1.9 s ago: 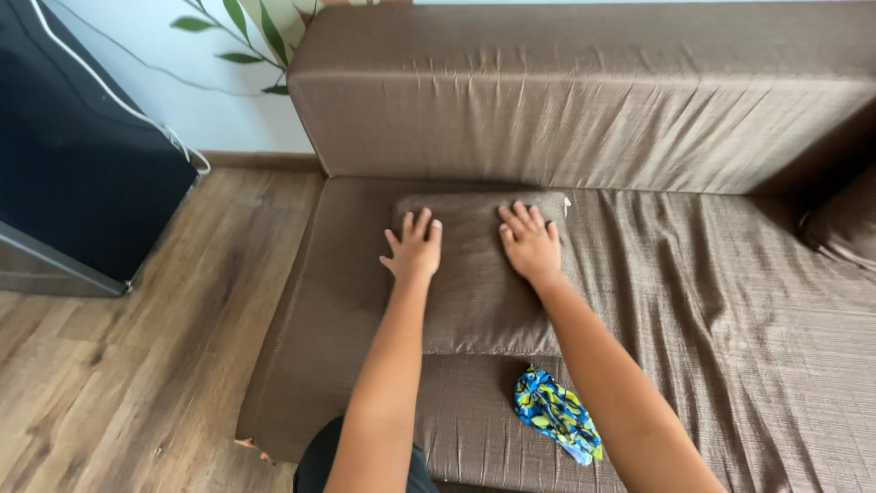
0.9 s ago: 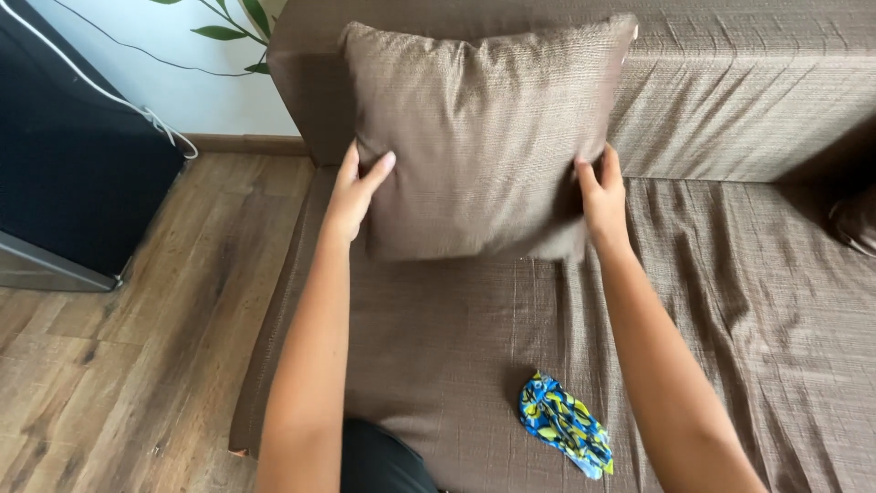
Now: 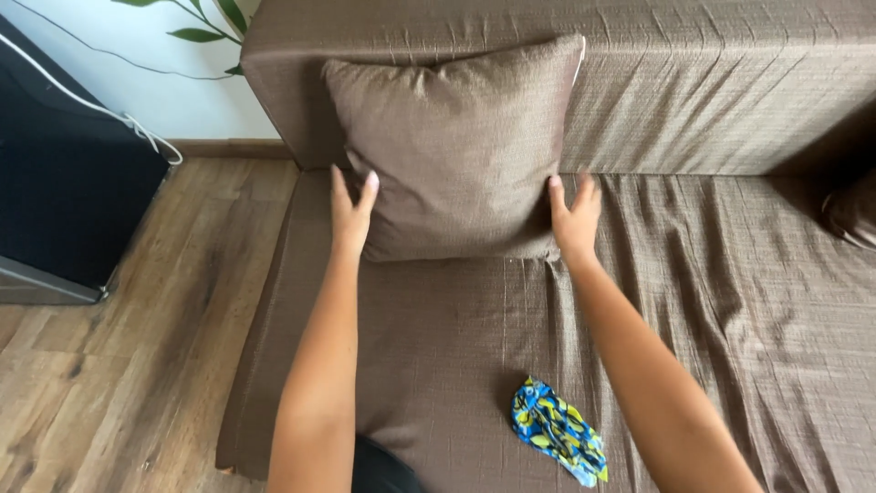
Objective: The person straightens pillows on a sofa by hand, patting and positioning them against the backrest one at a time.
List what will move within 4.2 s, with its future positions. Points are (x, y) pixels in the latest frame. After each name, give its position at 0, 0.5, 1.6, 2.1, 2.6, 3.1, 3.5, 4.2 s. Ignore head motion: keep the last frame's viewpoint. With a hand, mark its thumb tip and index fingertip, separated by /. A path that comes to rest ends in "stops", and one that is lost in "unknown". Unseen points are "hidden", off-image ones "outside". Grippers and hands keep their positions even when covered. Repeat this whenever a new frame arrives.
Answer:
brown square pillow: (458, 157) (454, 153) (460, 157) (471, 289) (484, 357) stops
left hand: (379, 174)/(344, 169) (412, 110)/(402, 73) (397, 180)/(359, 165) (392, 300)/(356, 304) (445, 305)/(436, 273) (455, 301)/(424, 273) (413, 345)/(394, 313) (413, 412)/(394, 374)
right hand: (549, 180)/(571, 174) (478, 131)/(479, 88) (520, 187)/(543, 156) (566, 316)/(564, 301) (471, 308)/(470, 273) (526, 311)/(535, 280) (552, 349)/(555, 313) (557, 404)/(561, 361)

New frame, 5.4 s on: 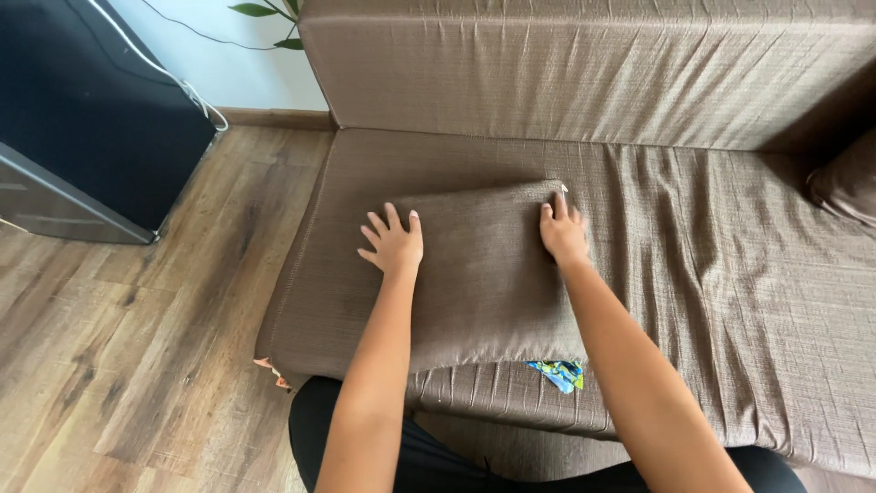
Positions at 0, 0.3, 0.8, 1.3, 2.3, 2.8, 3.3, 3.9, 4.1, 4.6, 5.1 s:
left hand: (414, 213)/(390, 206) (473, 189)/(471, 180) (426, 208)/(417, 202) (405, 206)/(382, 205) (411, 279)/(392, 260) (458, 247)/(435, 222) (416, 299)/(407, 272) (493, 278)/(488, 246) (463, 288)/(454, 259) (385, 273)/(369, 273) (458, 233)/(455, 217)
right hand: (544, 203)/(556, 192) (471, 227)/(467, 206) (508, 207)/(511, 192) (559, 208)/(561, 198) (529, 267)/(539, 237) (494, 278)/(497, 242) (519, 287)/(527, 251) (487, 301)/(482, 258) (492, 302)/(493, 260) (586, 266)/(598, 251) (498, 238)/(492, 218)

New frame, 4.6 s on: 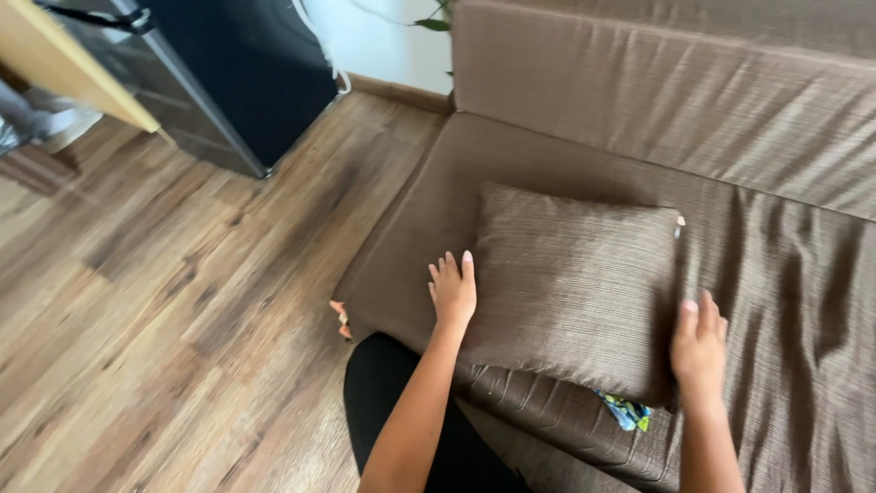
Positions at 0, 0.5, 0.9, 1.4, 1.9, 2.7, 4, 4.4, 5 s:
left hand: (469, 255)/(451, 252) (552, 235)/(552, 219) (511, 230)/(498, 211) (502, 236)/(483, 218) (499, 237)/(481, 220) (570, 234)/(570, 225) (492, 232)/(471, 224) (504, 234)/(487, 218) (518, 271)/(512, 243)
right hand: (683, 304)/(699, 293) (592, 251)/(590, 229) (644, 259)/(659, 239) (653, 264)/(673, 253) (655, 264)/(672, 258) (568, 253)/(568, 234) (649, 245)/(666, 235) (648, 262)/(658, 249) (614, 297)/(629, 268)

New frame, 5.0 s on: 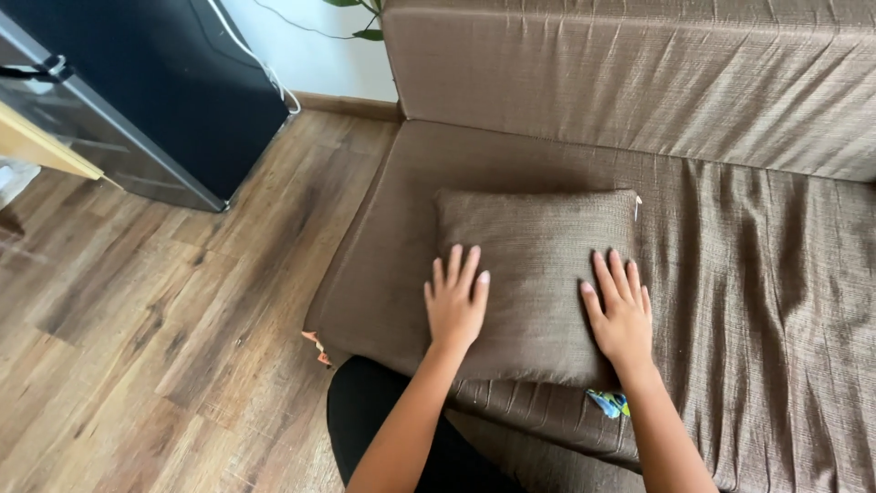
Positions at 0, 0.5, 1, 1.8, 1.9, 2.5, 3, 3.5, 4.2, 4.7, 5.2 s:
brown square pillow: (537, 285) (535, 287) (539, 270) (548, 124) (544, 130) (547, 116) stops
brown square pillow: hidden hidden hidden outside outside outside outside outside outside (797, 310) (694, 313)
blue and yellow patterned cloth: (609, 403) (609, 403) (609, 403) (609, 403) (609, 403) (609, 403) (609, 403) (609, 403) (609, 403) (576, 355) (477, 303)
left hand: (486, 274)/(476, 247) (433, 284)/(414, 281) (463, 252)/(440, 246) (465, 137)/(441, 115) (459, 145)/(438, 127) (456, 131)/(450, 119) (488, 268)/(475, 245) (504, 284)/(488, 254) (506, 283)/(487, 257) (554, 339)/(564, 325) (551, 263)/(553, 243)
right hand: (583, 287)/(594, 255) (643, 305)/(645, 302) (631, 269)/(650, 259) (629, 156)/(665, 128) (623, 164)/(658, 139) (626, 160)/(634, 142) outside outside (868, 269)/outside (603, 326)/(622, 293) (598, 340)/(595, 316)

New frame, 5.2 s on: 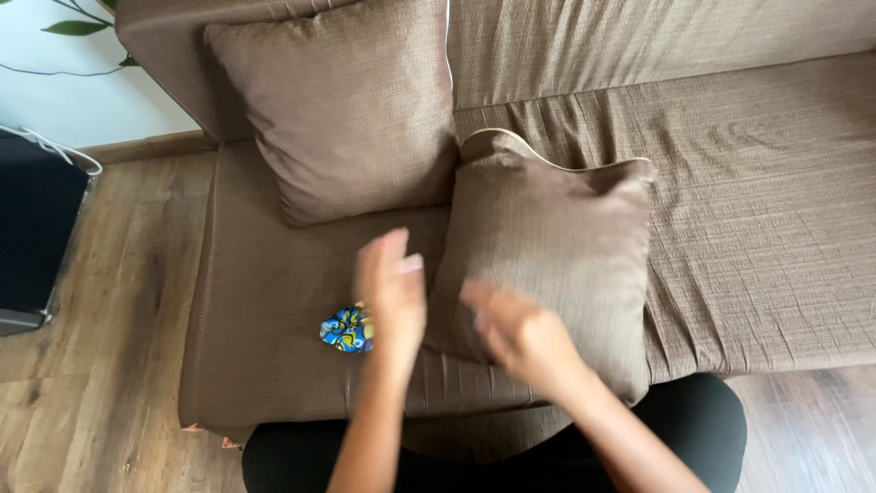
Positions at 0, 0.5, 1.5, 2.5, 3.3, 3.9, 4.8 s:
brown square pillow: (547, 263) (549, 260) (546, 330) (536, 287) (527, 278) (531, 286) (516, 290)
left hand: (414, 258)/(407, 237) (490, 234)/(448, 221) (490, 232)/(473, 215) (421, 307)/(430, 296) (500, 246)/(487, 210) (507, 210)/(490, 181) (464, 215)/(436, 201)
right hand: (475, 324)/(466, 301) (596, 207)/(611, 191) (600, 242)/(603, 228) (653, 301)/(643, 281) (528, 254)/(550, 212) (522, 217)/(530, 188) (575, 202)/(592, 195)

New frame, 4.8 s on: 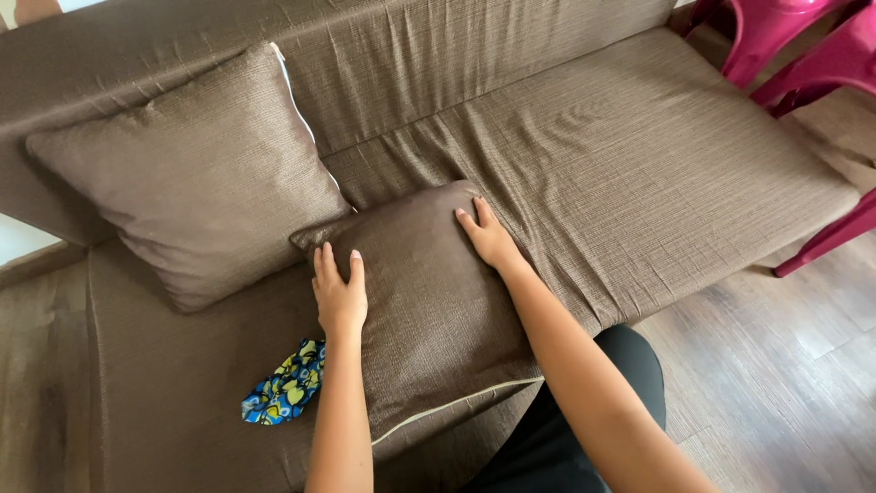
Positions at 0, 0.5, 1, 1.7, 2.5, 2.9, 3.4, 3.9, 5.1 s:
brown square pillow: (424, 308) (425, 315) (432, 313) (435, 310) (435, 310) (437, 308) (445, 329) (445, 334) (443, 326)
left hand: (354, 253)/(327, 246) (355, 263)/(326, 255) (354, 264)/(327, 257) (354, 266)/(325, 262) (391, 253)/(385, 233) (357, 257)/(341, 248) (345, 296)/(336, 310) (338, 353)/(350, 351) (415, 296)/(406, 268)
right hand: (456, 211)/(474, 200) (461, 221)/(479, 208) (464, 219)/(481, 206) (466, 219)/(482, 206) (411, 260)/(399, 236) (442, 219)/(438, 204) (498, 245)/(511, 244) (535, 298)/(532, 300) (434, 306)/(419, 276)

